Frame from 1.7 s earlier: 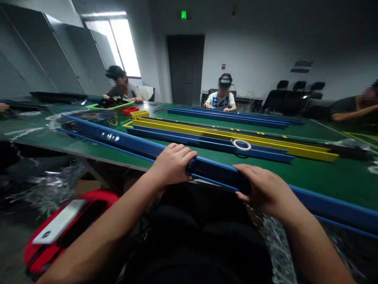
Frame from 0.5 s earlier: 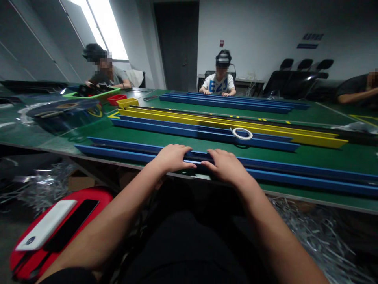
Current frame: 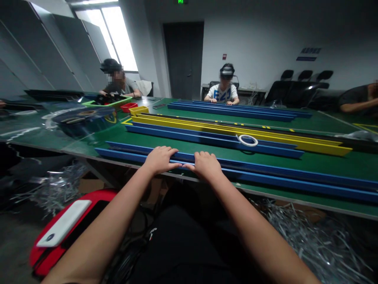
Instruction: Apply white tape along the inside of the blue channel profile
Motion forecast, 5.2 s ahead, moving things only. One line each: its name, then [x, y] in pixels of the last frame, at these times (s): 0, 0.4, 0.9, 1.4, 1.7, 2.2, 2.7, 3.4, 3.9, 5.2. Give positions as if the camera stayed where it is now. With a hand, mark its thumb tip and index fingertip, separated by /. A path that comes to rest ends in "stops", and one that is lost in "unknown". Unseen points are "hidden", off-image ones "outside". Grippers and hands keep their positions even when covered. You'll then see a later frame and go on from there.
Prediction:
long blue channel profile: [227, 170] [247, 177] [289, 184] [296, 188] [291, 186] [290, 185] [307, 188] [287, 183] [281, 182] [285, 182]
left hand: [182, 166]/[178, 152] [206, 173]/[198, 158] [257, 185]/[239, 169] [230, 181]/[229, 161] [187, 171]/[185, 156] [183, 169]/[181, 155] [223, 175]/[215, 160] [212, 169]/[212, 164] [201, 166]/[204, 166] [202, 165]/[204, 165]
right hand: [186, 165]/[197, 159] [210, 172]/[219, 164] [258, 182]/[261, 170] [263, 180]/[265, 170] [218, 174]/[221, 163] [197, 172]/[206, 162] [237, 176]/[241, 163] [228, 170]/[231, 160] [227, 167]/[230, 162] [227, 167]/[230, 162]

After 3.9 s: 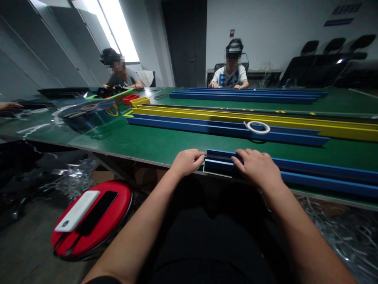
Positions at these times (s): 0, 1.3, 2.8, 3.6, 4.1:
long blue channel profile: [301, 176] [307, 177] stops

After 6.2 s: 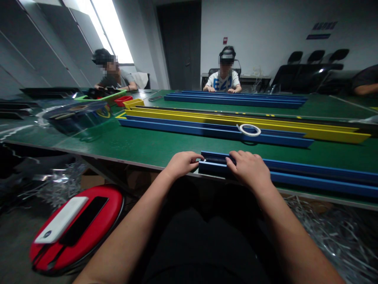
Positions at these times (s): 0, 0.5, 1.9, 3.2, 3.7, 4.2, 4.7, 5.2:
white tape backing strip: [201, 160] [201, 159] [206, 159] [215, 160] [217, 161] [221, 157] [230, 159] [230, 162]
left hand: [198, 163]/[204, 160] [202, 159]/[202, 160] [204, 157]/[202, 160] [208, 156]/[206, 158] [215, 160]/[214, 163] [219, 165]/[219, 157] [214, 172]/[215, 151] [197, 171]/[200, 151]
right hand: [228, 159]/[231, 155] [228, 159]/[231, 155] [228, 160]/[231, 155] [228, 159]/[231, 156] [224, 164]/[223, 153] [225, 161]/[222, 161] [237, 160]/[229, 157] [241, 159]/[241, 161]

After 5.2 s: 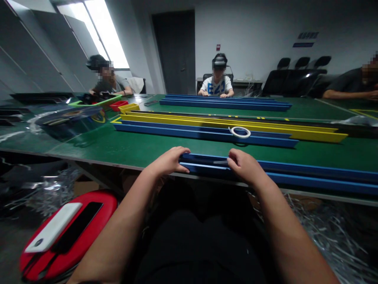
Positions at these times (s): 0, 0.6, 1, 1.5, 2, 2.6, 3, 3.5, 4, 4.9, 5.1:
long blue channel profile: [281, 174] [279, 175] [282, 175] [284, 176] [266, 176] [259, 174] stops
left hand: [191, 172]/[193, 154] [206, 175]/[204, 155] [222, 175]/[216, 158] [218, 177]/[215, 158] [181, 172]/[182, 154] [178, 169]/[175, 153] [177, 168]/[174, 153] [177, 165]/[174, 153] [174, 162]/[173, 153] stops
right hand: [231, 160]/[231, 162] [226, 160]/[222, 158] [225, 157]/[226, 158] [226, 160]/[227, 159] [227, 159]/[221, 157] [217, 164]/[222, 163] [223, 161]/[224, 163] [219, 162]/[226, 161] [221, 161]/[224, 163] [222, 162]/[223, 163] [224, 162]/[223, 163]

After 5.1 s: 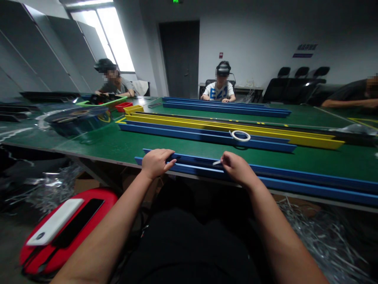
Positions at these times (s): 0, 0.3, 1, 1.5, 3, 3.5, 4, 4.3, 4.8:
white tape backing strip: [218, 163] [219, 162] [220, 164] [222, 162] [227, 161] stops

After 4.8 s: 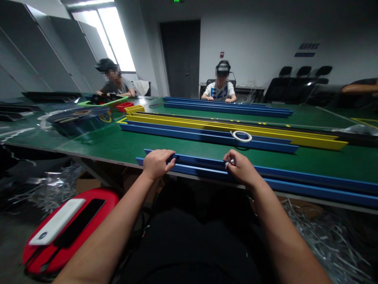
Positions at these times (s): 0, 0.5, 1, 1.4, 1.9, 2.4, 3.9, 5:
long blue channel profile: [257, 177] [257, 178] [258, 179] [258, 178] [258, 179] [260, 177] [226, 172] [224, 173]
white tape backing strip: [230, 163] [238, 160] [236, 159] [238, 160] [240, 159] [242, 159] [220, 163] [219, 162]
right hand: [230, 165]/[226, 161] [232, 162]/[230, 159] [231, 162]/[228, 157] [232, 161]/[232, 160] [232, 157]/[232, 156] [234, 156]/[233, 154] [227, 162]/[223, 159] [229, 162]/[220, 157]

